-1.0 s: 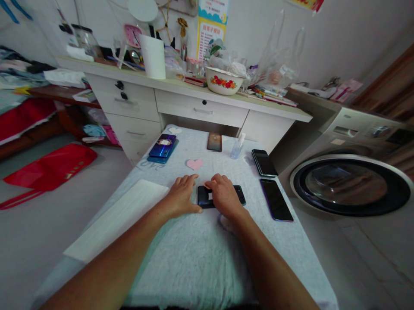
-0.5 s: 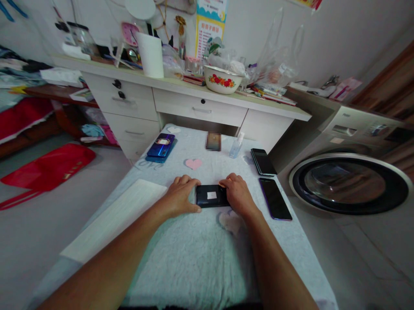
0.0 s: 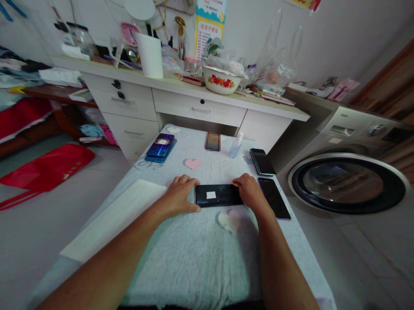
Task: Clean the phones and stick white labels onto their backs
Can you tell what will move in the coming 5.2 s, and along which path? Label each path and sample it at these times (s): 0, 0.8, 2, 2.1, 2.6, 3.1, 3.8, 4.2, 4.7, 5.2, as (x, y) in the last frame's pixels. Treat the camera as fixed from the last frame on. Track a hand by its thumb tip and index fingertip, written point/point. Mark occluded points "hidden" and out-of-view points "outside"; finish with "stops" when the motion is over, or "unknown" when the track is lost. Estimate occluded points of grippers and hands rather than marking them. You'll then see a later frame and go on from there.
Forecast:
small cleaning wipe: (235, 183) (241, 191) (219, 194) (221, 192) (230, 187) (228, 189) (232, 187) (235, 188) (236, 189) (230, 186)
right hand: (237, 183)/(231, 183) (244, 191)/(239, 190) (222, 194)/(217, 197) (224, 193)/(219, 195) (232, 185)/(227, 186) (229, 187)/(225, 189) (234, 187)/(230, 184) (237, 188)/(235, 189) (239, 189)/(235, 189) (232, 186)/(228, 189)

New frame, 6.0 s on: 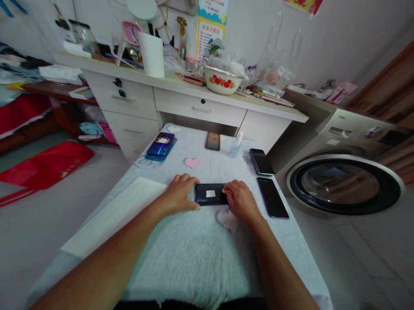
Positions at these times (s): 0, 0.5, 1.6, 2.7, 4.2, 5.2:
small cleaning wipe: (224, 190) (229, 192) (216, 198) (203, 195) hidden (208, 203)
right hand: (227, 191)/(224, 193) (229, 194)/(227, 193) (220, 200)/(213, 201) (207, 195)/(200, 197) (199, 185)/(193, 185) (213, 203)/(207, 207)

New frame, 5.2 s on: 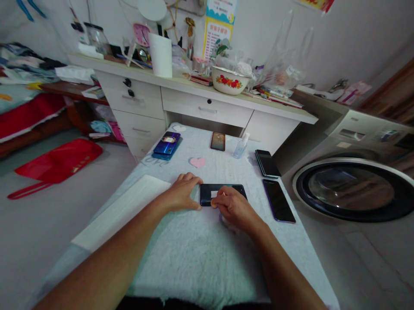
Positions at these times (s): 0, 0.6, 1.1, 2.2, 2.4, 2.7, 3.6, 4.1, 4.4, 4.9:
small cleaning wipe: (213, 203) (207, 196) (215, 191) (219, 197) (208, 202) (210, 207) (245, 202) (227, 199) (229, 189) (225, 193)
right hand: (218, 204)/(212, 207) (212, 197)/(205, 198) (219, 191)/(214, 191) (222, 199)/(216, 200) (212, 204)/(206, 205) (215, 208)/(208, 209) (251, 203)/(244, 203) (233, 202)/(225, 201) (234, 191)/(227, 191) (231, 195)/(223, 194)

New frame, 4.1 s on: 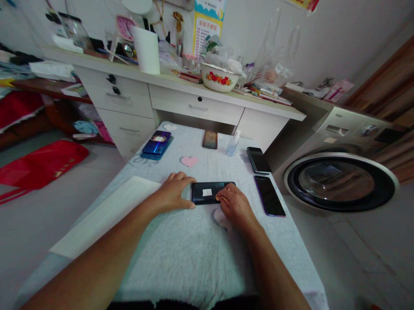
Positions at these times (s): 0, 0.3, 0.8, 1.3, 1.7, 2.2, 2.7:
small cleaning wipe: (218, 197) (220, 187) (217, 191) (235, 188) (227, 188) (231, 184) (223, 186)
right hand: (225, 199)/(217, 199) (226, 189)/(219, 188) (222, 193)/(215, 192) (239, 190)/(232, 189) (232, 189)/(225, 189) (235, 185)/(229, 184) (228, 188)/(222, 187)

